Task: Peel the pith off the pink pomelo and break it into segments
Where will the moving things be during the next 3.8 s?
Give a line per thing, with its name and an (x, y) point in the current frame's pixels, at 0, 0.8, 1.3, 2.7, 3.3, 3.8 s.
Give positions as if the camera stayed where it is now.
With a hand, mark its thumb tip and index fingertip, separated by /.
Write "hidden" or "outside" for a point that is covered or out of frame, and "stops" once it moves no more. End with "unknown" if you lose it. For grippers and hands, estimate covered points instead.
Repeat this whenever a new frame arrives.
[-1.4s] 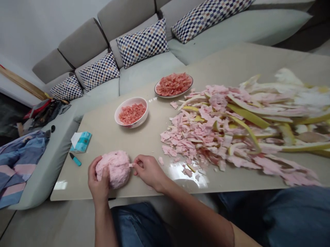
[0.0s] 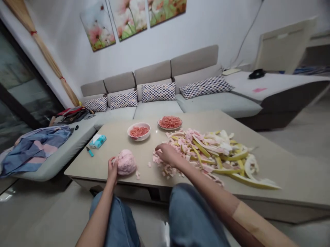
peeled pink pomelo: (126, 163) (139, 159) (141, 160) (139, 158) stops
left hand: (118, 159)/(116, 157) (138, 154)/(136, 149) (139, 156)/(137, 150) (140, 164)/(135, 149) stops
right hand: (157, 152)/(154, 152) (144, 156)/(144, 158) (148, 156)/(146, 157) (146, 157)/(145, 158) (143, 158)/(142, 160) (143, 158)/(142, 160)

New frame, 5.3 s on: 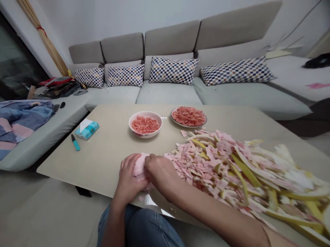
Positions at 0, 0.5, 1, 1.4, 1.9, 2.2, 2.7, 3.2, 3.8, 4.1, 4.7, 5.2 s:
peeled pink pomelo: (141, 169) (144, 171) (145, 172) (144, 171) (144, 171) (145, 172) (145, 172) (145, 171) (146, 172) stops
right hand: (151, 166)/(148, 166) (152, 167)/(151, 168) (162, 166)/(160, 168) (174, 165)/(164, 159) (151, 168)/(151, 172) (174, 166)/(172, 170) (190, 166)/(185, 164) (153, 165)/(151, 167) (161, 166)/(155, 163) (156, 168)/(152, 163) (179, 168)/(179, 172) (157, 174)/(157, 176)

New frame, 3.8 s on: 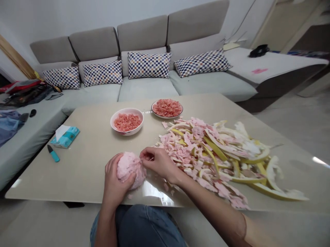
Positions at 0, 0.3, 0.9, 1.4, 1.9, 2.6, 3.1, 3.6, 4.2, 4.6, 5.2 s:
right hand: (144, 161)/(139, 159) (140, 163)/(136, 160) (161, 159)/(162, 163) (142, 170)/(142, 172) (143, 170)/(143, 172) (139, 166)/(139, 168) (140, 166)/(139, 163) (141, 163)/(138, 164) (139, 164)/(137, 163) (139, 164)/(135, 159) (138, 159)/(137, 159)

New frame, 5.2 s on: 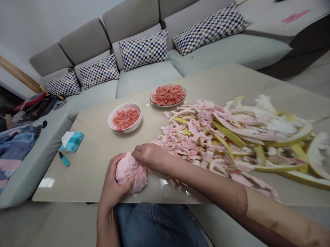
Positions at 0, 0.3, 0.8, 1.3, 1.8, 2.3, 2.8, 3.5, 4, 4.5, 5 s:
left hand: (133, 176)/(125, 156) (132, 178)/(126, 158) (131, 174)/(123, 156) (137, 178)/(123, 157) (135, 179)/(125, 157) (135, 178)/(125, 157) (136, 179)/(126, 157) stops
right hand: (137, 158)/(137, 158) (148, 138)/(140, 137) (149, 165)/(143, 163) (143, 173)/(140, 171) (143, 176)/(141, 174) (142, 170)/(141, 169) (146, 172)/(144, 173) (147, 169)/(145, 171) (142, 168)/(137, 167) (145, 145)/(143, 146) (151, 162)/(150, 163)

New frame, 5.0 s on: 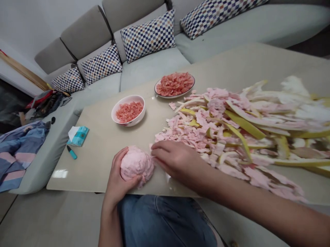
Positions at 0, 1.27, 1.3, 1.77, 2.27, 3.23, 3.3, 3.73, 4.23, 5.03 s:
left hand: (140, 174)/(128, 150) (140, 175)/(127, 150) (140, 175)/(127, 150) (140, 174)/(123, 154) (144, 171)/(124, 153) (141, 172)/(126, 154) (141, 172)/(126, 154) (140, 176)/(127, 155) (142, 177)/(123, 153) (143, 180)/(125, 155)
right hand: (155, 155)/(154, 156) (137, 150)/(137, 153) (137, 146)/(137, 148) (176, 145)/(175, 147) (146, 159)/(143, 158) (142, 157)/(142, 157) (141, 156)/(140, 156) (163, 135)/(161, 140) unknown

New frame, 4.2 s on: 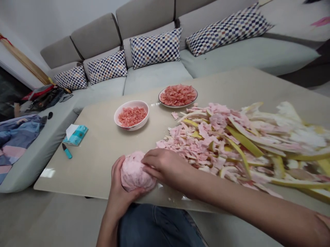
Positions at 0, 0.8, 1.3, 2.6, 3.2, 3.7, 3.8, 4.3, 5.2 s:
left hand: (142, 184)/(124, 157) (143, 187)/(126, 159) (144, 186)/(129, 158) (146, 190)/(128, 161) (146, 190)/(125, 161) (145, 190)/(125, 162) (145, 190)/(125, 162) (143, 189)/(124, 162) (141, 191)/(124, 162)

